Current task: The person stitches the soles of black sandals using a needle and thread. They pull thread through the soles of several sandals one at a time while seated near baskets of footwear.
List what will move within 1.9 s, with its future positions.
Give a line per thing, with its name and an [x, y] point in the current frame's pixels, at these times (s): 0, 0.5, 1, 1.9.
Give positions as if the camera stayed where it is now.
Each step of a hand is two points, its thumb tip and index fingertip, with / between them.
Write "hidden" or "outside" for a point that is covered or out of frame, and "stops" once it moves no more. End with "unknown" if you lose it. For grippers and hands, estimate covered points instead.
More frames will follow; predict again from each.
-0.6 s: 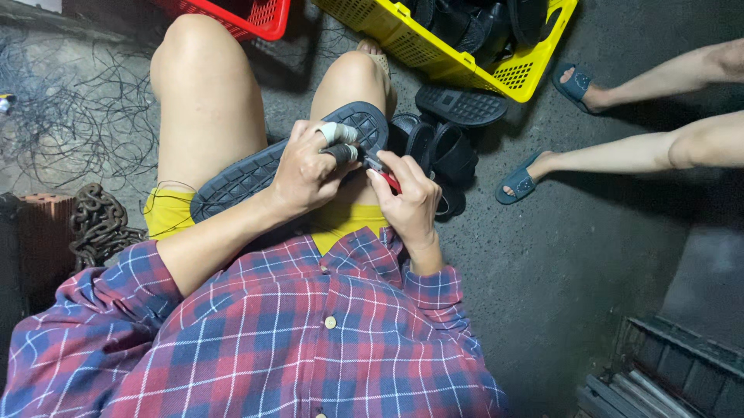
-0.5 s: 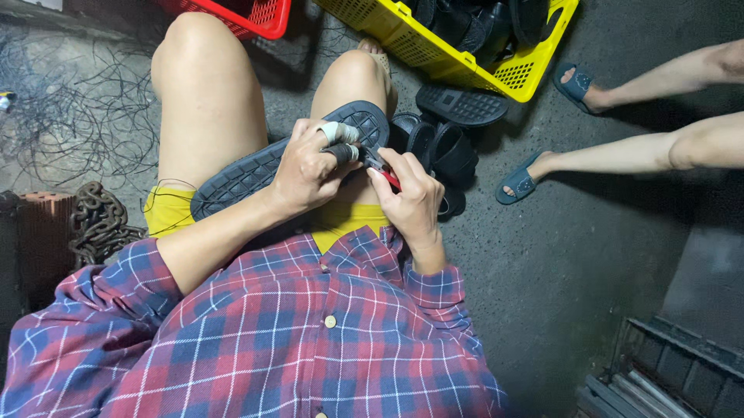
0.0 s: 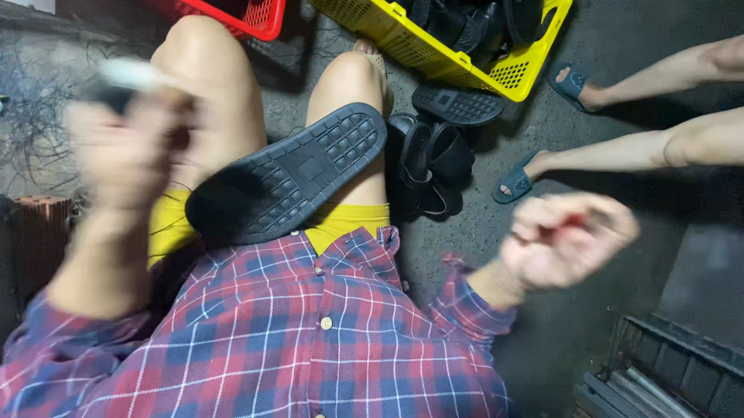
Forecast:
black sandal: [291, 174] [287, 183] [325, 206] [281, 210]
red-handled stitching awl: [567, 223] [391, 114] [342, 132] [233, 173]
left hand: [178, 85]/[185, 111] [194, 217]/[173, 195] [255, 189]/[253, 158] [224, 174]/[210, 179]
right hand: [576, 222]/[595, 211] [370, 110]/[367, 99] [418, 201]/[418, 191] [241, 177]/[230, 160]

